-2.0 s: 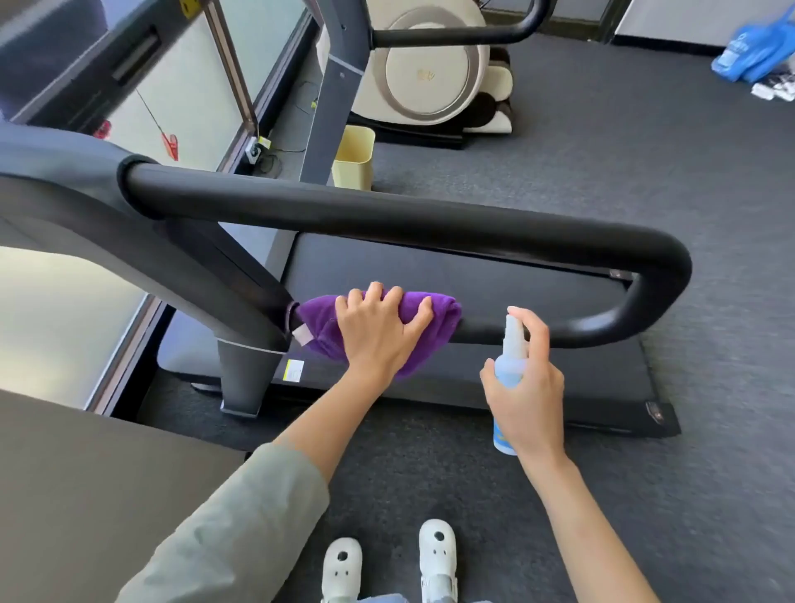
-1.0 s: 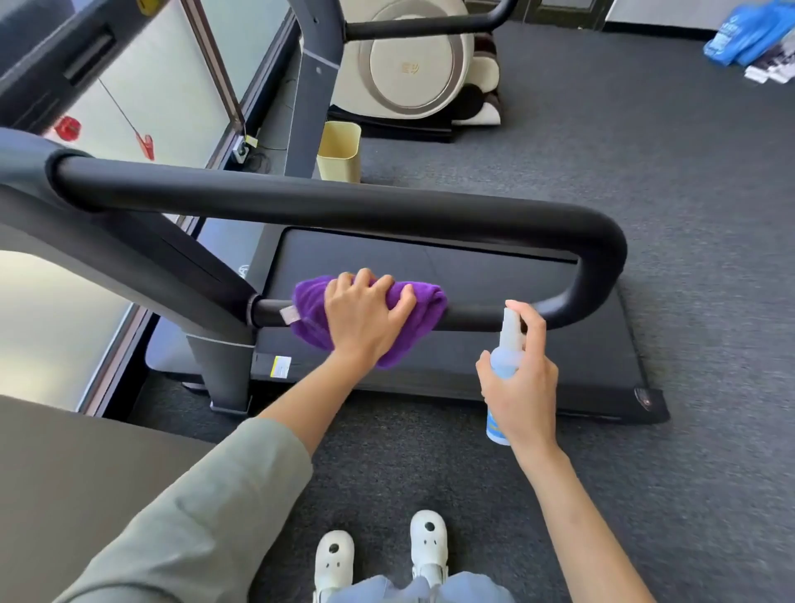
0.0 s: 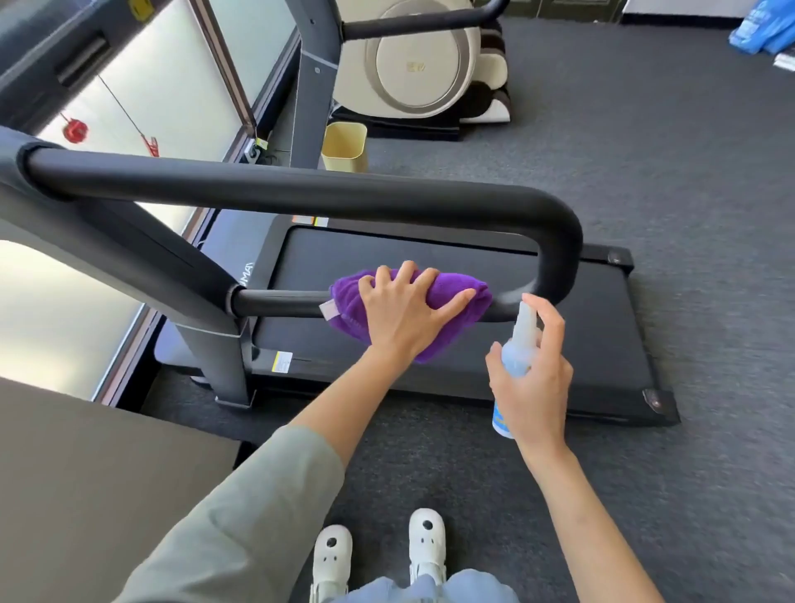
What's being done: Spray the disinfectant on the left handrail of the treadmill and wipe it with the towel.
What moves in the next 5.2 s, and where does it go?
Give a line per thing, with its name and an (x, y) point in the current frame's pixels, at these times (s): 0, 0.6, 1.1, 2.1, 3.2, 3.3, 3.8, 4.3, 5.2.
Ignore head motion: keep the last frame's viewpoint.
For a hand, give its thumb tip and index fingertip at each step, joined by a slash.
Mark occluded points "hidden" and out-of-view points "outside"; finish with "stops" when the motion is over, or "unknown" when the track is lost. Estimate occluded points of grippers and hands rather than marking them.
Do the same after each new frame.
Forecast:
purple towel: (410, 311) (391, 315) (525, 304) (395, 316) (409, 310) (433, 312) (507, 299) (485, 311) (296, 316)
disinfectant spray bottle: (515, 368) (563, 363) (627, 363) (536, 376) (533, 388) (552, 388) (602, 376) (603, 383) (476, 380)
left hand: (469, 291)/(431, 287) (424, 290)/(403, 287) (512, 263)/(508, 261) (433, 309)/(402, 279) (459, 282)/(434, 286) (488, 284)/(459, 287) (529, 252)/(518, 260) (565, 316)/(518, 275) (336, 294)/(306, 278)
right hand: (495, 347)/(523, 301) (540, 342)/(574, 291) (600, 340)/(647, 291) (506, 357)/(536, 309) (505, 364)/(538, 316) (524, 362)/(559, 315) (569, 353)/(614, 303) (573, 359)/(615, 314) (453, 360)/(474, 311)

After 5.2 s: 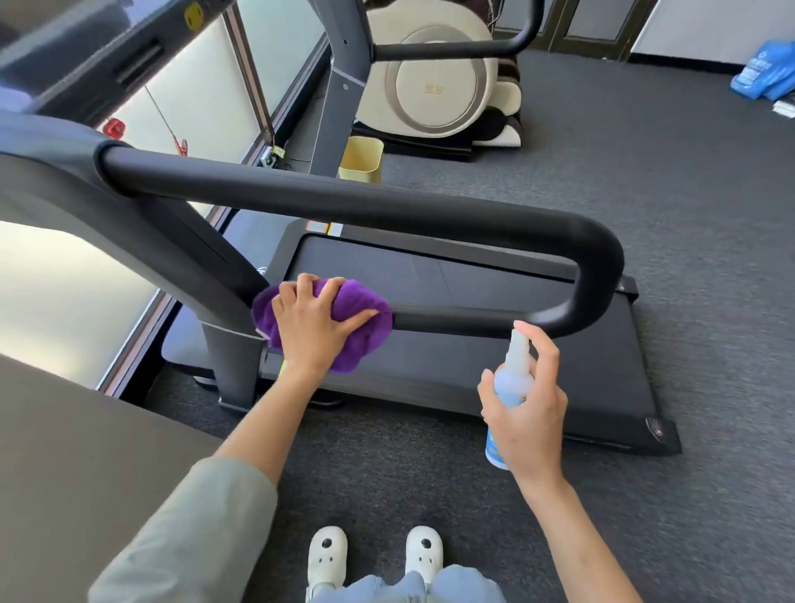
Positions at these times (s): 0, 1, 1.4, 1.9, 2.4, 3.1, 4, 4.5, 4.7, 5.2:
purple towel: (328, 322) (341, 322) (438, 330) (365, 325) (375, 326) (543, 339) (542, 332) (610, 308) (609, 288) (570, 275)
disinfectant spray bottle: (511, 395) (471, 385) (520, 401) (523, 379) (545, 374) (690, 345) (670, 277) (718, 252) (723, 246) (675, 206)
left hand: (370, 303)/(338, 285) (315, 283)/(311, 311) (407, 288)/(391, 314) (338, 281)/(322, 315) (355, 290)/(332, 317) (522, 305)/(504, 323) (516, 308)/(508, 315) (605, 282)/(568, 320) (608, 227)/(569, 283) (557, 197)/(509, 234)
right hand: (485, 375)/(513, 328) (446, 369)/(463, 320) (492, 383)/(517, 336) (496, 362)/(518, 313) (516, 357)/(545, 307) (644, 338)/(680, 286) (632, 276)/(660, 223) (681, 260)/(709, 208) (691, 254)/(710, 203) (639, 215)/(674, 145)

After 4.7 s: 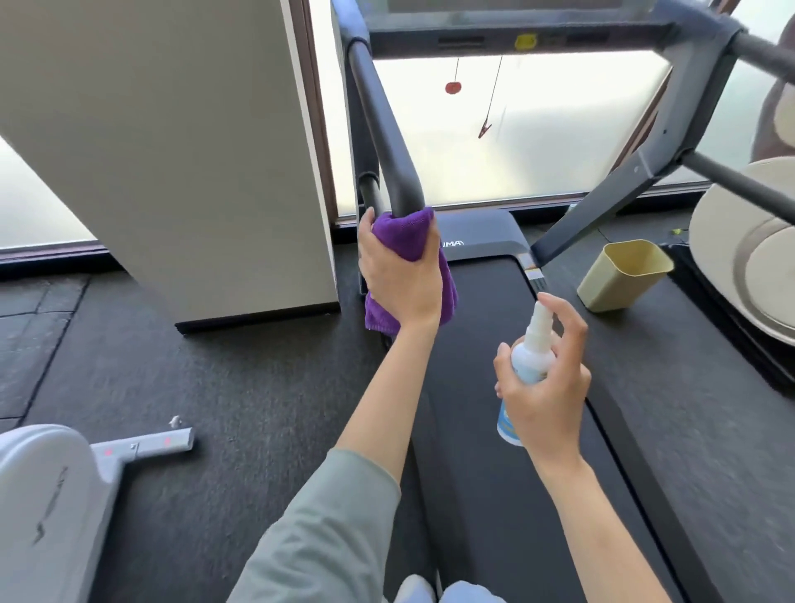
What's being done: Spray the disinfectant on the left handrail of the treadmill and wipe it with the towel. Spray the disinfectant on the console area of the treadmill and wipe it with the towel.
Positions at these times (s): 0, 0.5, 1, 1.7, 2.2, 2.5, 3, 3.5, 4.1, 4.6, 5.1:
purple towel: (410, 271) (402, 237) (401, 216) (398, 191) (401, 189) (389, 184) (371, 114) (367, 89) (386, 114) (405, 185) (376, 146)
disinfectant spray bottle: (529, 372) (506, 270) (491, 208) (499, 145) (554, 81) (483, 74) (467, 16) (469, 10) (449, 1) (446, 33) (460, 20)
left hand: (434, 217)/(373, 211) (434, 175)/(364, 140) (444, 156)/(386, 139) (417, 137)/(397, 130) (432, 148)/(359, 153) (417, 149)/(353, 149) (394, 82)/(342, 96) (388, 56)/(365, 85) (405, 79)/(376, 110) (431, 156)/(379, 171) (401, 118)/(348, 125)
right hand: (501, 347)/(537, 303) (480, 252)/(515, 194) (472, 196)/(502, 140) (470, 141)/(494, 72) (520, 91)/(530, 9) (454, 86)/(451, 12) (438, 34)/outside (442, 33)/outside (427, 16)/outside (420, 55)/outside (436, 38)/outside

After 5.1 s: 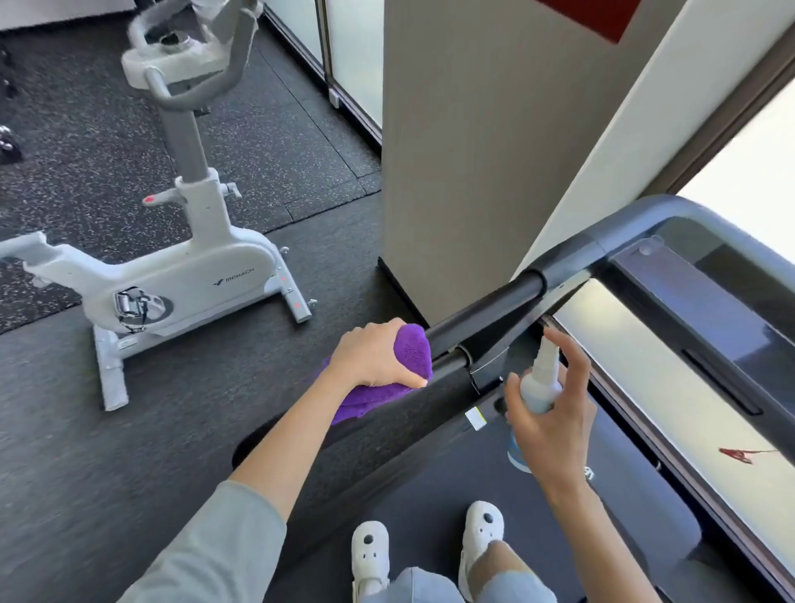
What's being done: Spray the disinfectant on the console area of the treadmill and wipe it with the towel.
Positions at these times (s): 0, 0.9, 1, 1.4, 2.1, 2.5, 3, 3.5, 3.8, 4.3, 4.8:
purple towel: (383, 370) (498, 300) (499, 298) (499, 297) (551, 258) (557, 258) (557, 259) (571, 250) (572, 249) (573, 249) (546, 269)
disinfectant spray bottle: (537, 400) (658, 316) (661, 304) (657, 281) (693, 278) (718, 266) (774, 290) (786, 289) (716, 265) (666, 248) (716, 261)
small clear plastic cap: (651, 245) (651, 245) (651, 245) (651, 245) (651, 245) (651, 245) (651, 245) (651, 245) (651, 245) (668, 248) (689, 253)
left hand: (427, 380)/(407, 330) (553, 300)/(503, 268) (556, 299)/(506, 264) (556, 300)/(509, 264) (608, 259)/(559, 215) (617, 255)/(559, 219) (612, 258)/(561, 219) (627, 255)/(582, 211) (629, 253)/(581, 210) (630, 253)/(582, 212) (604, 280)/(545, 238)
right hand: (510, 378)/(543, 337) (630, 309)/(660, 259) (638, 295)/(663, 248) (643, 274)/(654, 238) (678, 268)/(705, 226) (700, 255)/(734, 219) (762, 277)/outside (778, 278)/outside (699, 253)/(736, 218) (664, 244)/(675, 205) (679, 253)/(733, 208)

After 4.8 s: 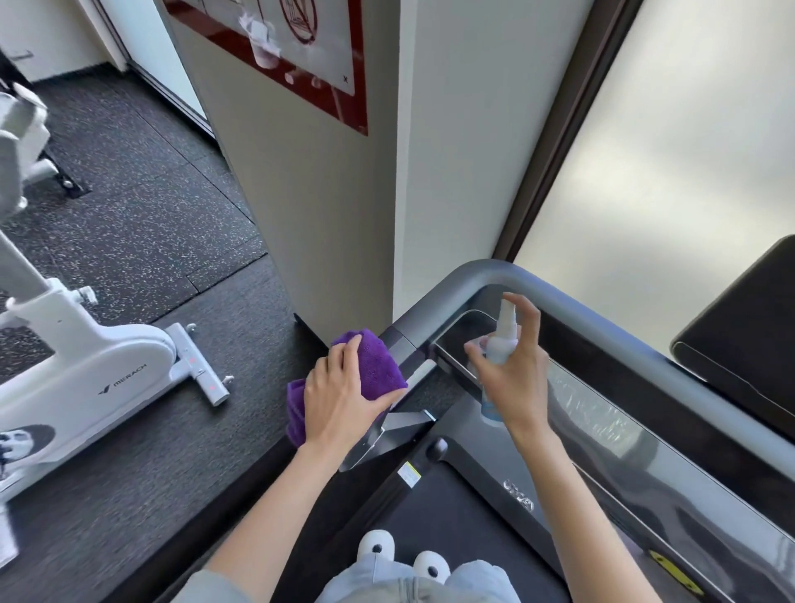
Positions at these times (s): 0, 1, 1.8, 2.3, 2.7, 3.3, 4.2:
purple towel: (348, 385) (372, 364) (468, 283) (477, 280) (488, 288) (479, 342) (493, 325)
disinfectant spray bottle: (501, 356) (519, 358) (576, 358) (606, 377) (611, 377) (602, 385) (634, 411)
small clear plastic cap: (478, 347) (490, 342) (555, 336) (585, 351) (589, 350) (580, 360) (609, 383)
left hand: (406, 389)/(350, 344) (417, 364)/(379, 318) (503, 264)/(484, 246) (517, 275)/(510, 254) (525, 310)/(527, 277) (535, 350)/(501, 301) (543, 331)/(508, 286)
right hand: (471, 346)/(501, 300) (490, 343)/(526, 298) (546, 336)/(598, 295) (575, 351)/(635, 316) (576, 350)/(641, 314) (565, 357)/(627, 321) (596, 380)/(665, 344)

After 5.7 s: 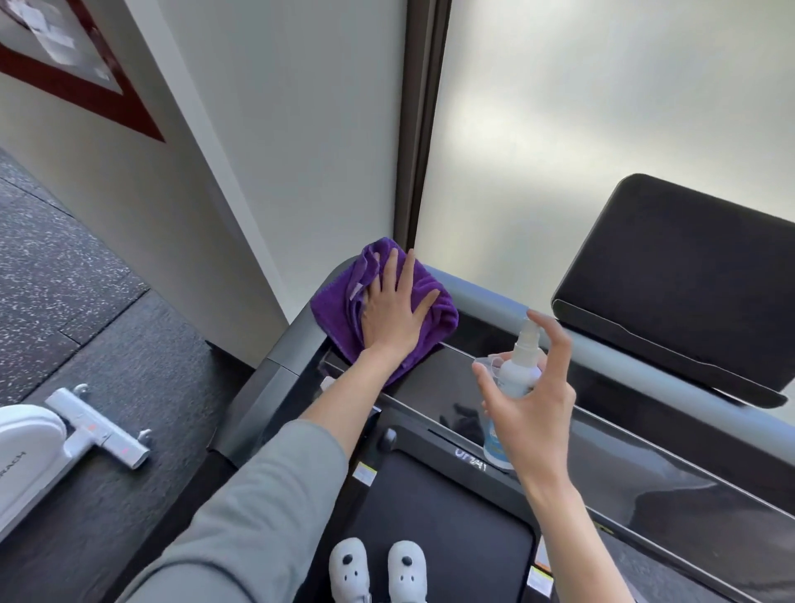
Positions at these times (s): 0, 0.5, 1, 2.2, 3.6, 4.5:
purple towel: (385, 307) (348, 356) (238, 374) (260, 383) (412, 449) (566, 535)
disinfectant spray bottle: (514, 390) (489, 376) (380, 321) (424, 347) outside outside
small clear plastic cap: (484, 367) (462, 361) hidden (368, 329) stops
left hand: (432, 291)/(406, 252) (389, 329)/(359, 310) (205, 325)/(198, 323) (259, 339)/(249, 327) (425, 415)/(410, 384) (602, 508)/(553, 447)
right hand: (477, 363)/(527, 316) (453, 360)/(491, 305) (361, 323)/(371, 270) (412, 337)/(431, 283) (663, 549)/(723, 524) outside

